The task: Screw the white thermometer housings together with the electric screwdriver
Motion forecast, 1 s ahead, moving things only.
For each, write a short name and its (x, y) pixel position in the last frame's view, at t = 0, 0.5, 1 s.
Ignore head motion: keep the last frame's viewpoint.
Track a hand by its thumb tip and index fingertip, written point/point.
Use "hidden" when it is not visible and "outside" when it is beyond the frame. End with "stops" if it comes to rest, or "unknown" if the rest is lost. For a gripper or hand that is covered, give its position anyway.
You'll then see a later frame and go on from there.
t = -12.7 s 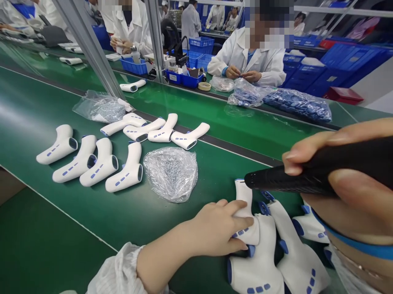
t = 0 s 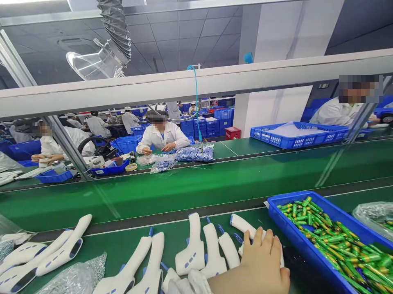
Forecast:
white thermometer housing with blue buttons: (255, 234) (264, 245) (250, 239)
left hand: (298, 270)/(281, 237) (214, 272)/(215, 237) (216, 291)/(207, 254)

